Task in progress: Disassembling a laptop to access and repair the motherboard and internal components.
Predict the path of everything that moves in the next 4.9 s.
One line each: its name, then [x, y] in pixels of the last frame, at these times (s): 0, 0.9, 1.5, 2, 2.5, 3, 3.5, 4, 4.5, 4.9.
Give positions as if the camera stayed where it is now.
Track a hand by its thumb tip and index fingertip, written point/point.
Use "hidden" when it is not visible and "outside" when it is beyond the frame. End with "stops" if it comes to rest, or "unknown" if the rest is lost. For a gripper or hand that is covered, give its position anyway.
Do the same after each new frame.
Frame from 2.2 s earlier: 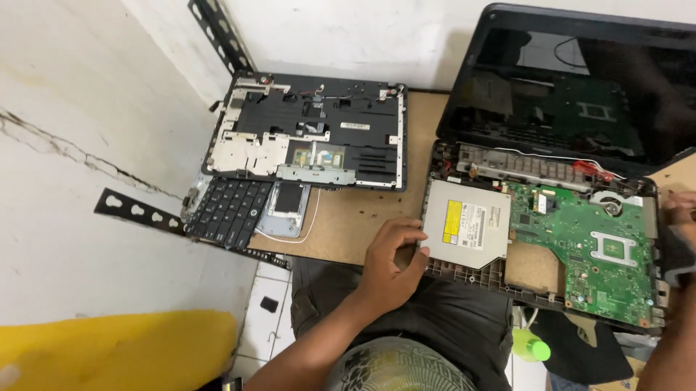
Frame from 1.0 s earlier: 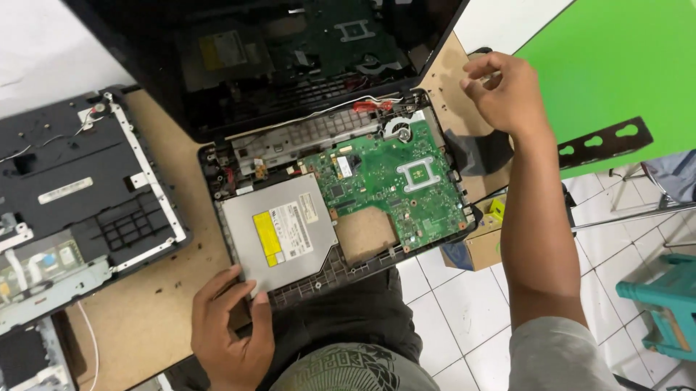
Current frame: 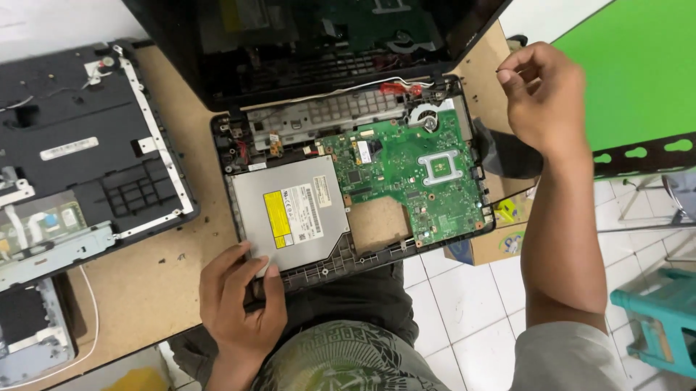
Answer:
black laptop palm rest cover: [71, 168] [71, 168] [71, 168] [71, 168] [71, 168] [71, 168] [71, 168] outside outside outside
small black screw: [498, 71] [465, 192] [465, 214] [402, 173] hidden hidden hidden hidden hidden hidden
left hand: [270, 267]/[264, 262] [273, 269]/[267, 263] [272, 270]/[266, 264] [267, 271]/[265, 266] [269, 274]/[264, 264] [271, 267]/[262, 262] [168, 279]/[159, 270] [82, 230]/[87, 219] outside/[11, 201] outside
right hand: [502, 71]/[503, 75] [471, 189]/[471, 192] [476, 206]/[476, 206] [412, 168]/[404, 176] [444, 113]/[440, 117] [504, 103]/[500, 106] [484, 94]/[483, 100] [443, 113]/[443, 115] [183, 271]/[179, 254] [170, 269]/[164, 260]

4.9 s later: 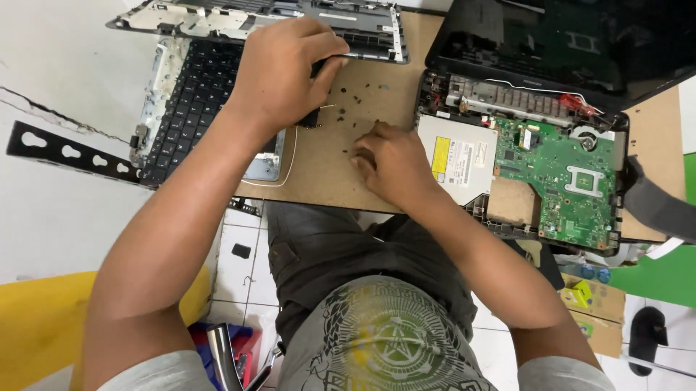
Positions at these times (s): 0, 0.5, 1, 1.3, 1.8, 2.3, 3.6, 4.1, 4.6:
black laptop palm rest cover: [261, 22] [259, 23] [257, 20] [254, 13] [252, 16] [252, 23] [259, 27] [272, 31] [287, 46]
left hand: [341, 57]/[343, 52] [336, 59]/[339, 56] [334, 57]/[335, 53] [336, 55]/[334, 52] [334, 57]/[335, 51] [338, 62]/[336, 55] [334, 73]/[334, 77] [341, 86]/[345, 79] [340, 115]/[345, 108]
right hand: [357, 159]/[356, 151] [359, 155]/[356, 155] [380, 121]/[361, 121] [399, 97]/[379, 89] [367, 97]/[359, 96] [363, 106]/[356, 109] [345, 127]/[350, 130] [335, 125]/[333, 118] [463, 182]/[465, 175]

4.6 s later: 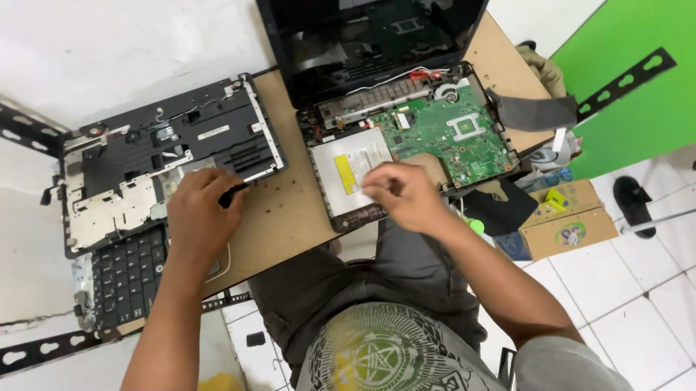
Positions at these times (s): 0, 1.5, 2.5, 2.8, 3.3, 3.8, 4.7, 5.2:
red-handled screwdriver: [419, 75] [419, 75] [429, 69] [458, 72] [434, 123] [426, 129] [423, 156] [422, 150]
left hand: [241, 190]/[241, 183] [360, 190]/[365, 190] [376, 109]/[382, 112] [382, 112]/[387, 114] [380, 112]/[387, 113] [379, 112]/[387, 115] [387, 117]/[391, 124] [387, 119]/[389, 123]
right hand: [362, 190]/[359, 184] [413, 136]/[412, 133] [446, 69]/[440, 66] [441, 81]/[438, 75] [418, 118]/[429, 116] [407, 121]/[415, 122] [401, 135]/[397, 152] [406, 132]/[397, 149]

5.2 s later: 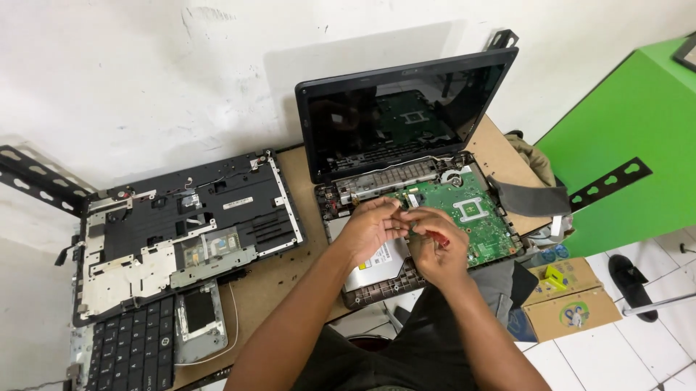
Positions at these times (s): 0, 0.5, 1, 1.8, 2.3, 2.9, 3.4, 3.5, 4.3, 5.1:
red-handled screwdriver: [435, 236] [445, 223] [456, 220] [455, 208] [458, 179] [428, 177] [420, 179] [420, 178] [422, 179] [426, 173]
left hand: [399, 202]/[401, 205] [398, 198]/[400, 201] [403, 205]/[406, 207] [408, 214]/[411, 208] [412, 226]/[411, 209] [414, 234]/[405, 209] [413, 235]/[406, 210] [413, 235]/[406, 210] [414, 235]/[406, 211] [429, 172]/[430, 170]
right hand: [420, 218]/[411, 233] [426, 214]/[425, 220] [432, 215]/[435, 214] [439, 210]/[446, 204] [441, 181]/[447, 176] [413, 185]/[421, 180] [407, 188]/[413, 180] [407, 188]/[413, 180] [404, 187]/[418, 185] [410, 189]/[420, 193]

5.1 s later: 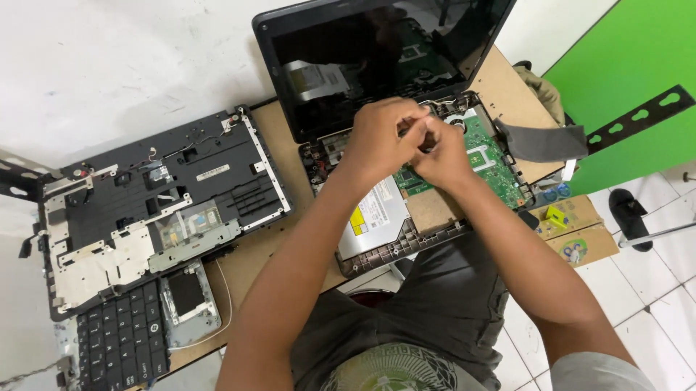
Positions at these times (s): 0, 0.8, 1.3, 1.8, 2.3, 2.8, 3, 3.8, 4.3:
right hand: [407, 140]/[417, 144] [401, 131]/[404, 138] [403, 133]/[415, 141] [407, 126]/[412, 137] [405, 125]/[409, 131] [407, 133]/[416, 132] [404, 130]/[413, 136] [401, 134]/[409, 137] [406, 132]/[413, 132]

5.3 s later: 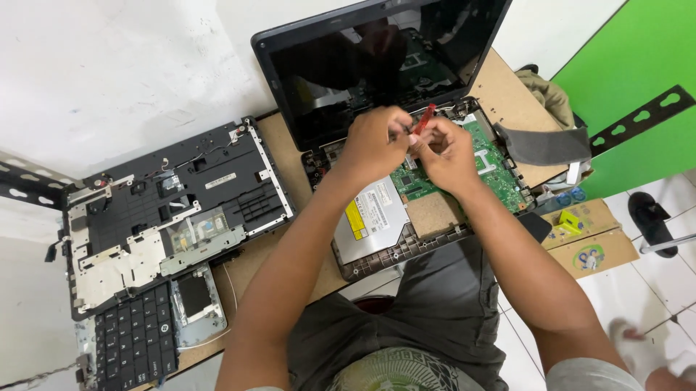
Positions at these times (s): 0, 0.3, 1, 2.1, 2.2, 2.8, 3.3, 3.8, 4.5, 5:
red-handled screwdriver: [423, 122] [428, 118] [427, 119] [417, 119] [417, 120] [416, 119] [416, 122] [416, 121] [443, 138] [444, 145]
left hand: [409, 134]/[414, 117] [404, 156]/[409, 143] [399, 151]/[400, 159] [283, 256]/[285, 246] [273, 258]/[278, 247] [296, 238]/[295, 227] [300, 235]/[299, 229] [343, 223]/[342, 216] [391, 149]/[384, 139] [393, 145]/[383, 138]
right hand: [409, 133]/[411, 131] [413, 130]/[416, 127] [413, 132]/[417, 132] [407, 137]/[412, 137] [406, 135]/[411, 137] [406, 136]/[411, 137] [406, 137]/[412, 140] [406, 138]/[411, 140] [416, 136]/[430, 133] [416, 145]/[432, 140]

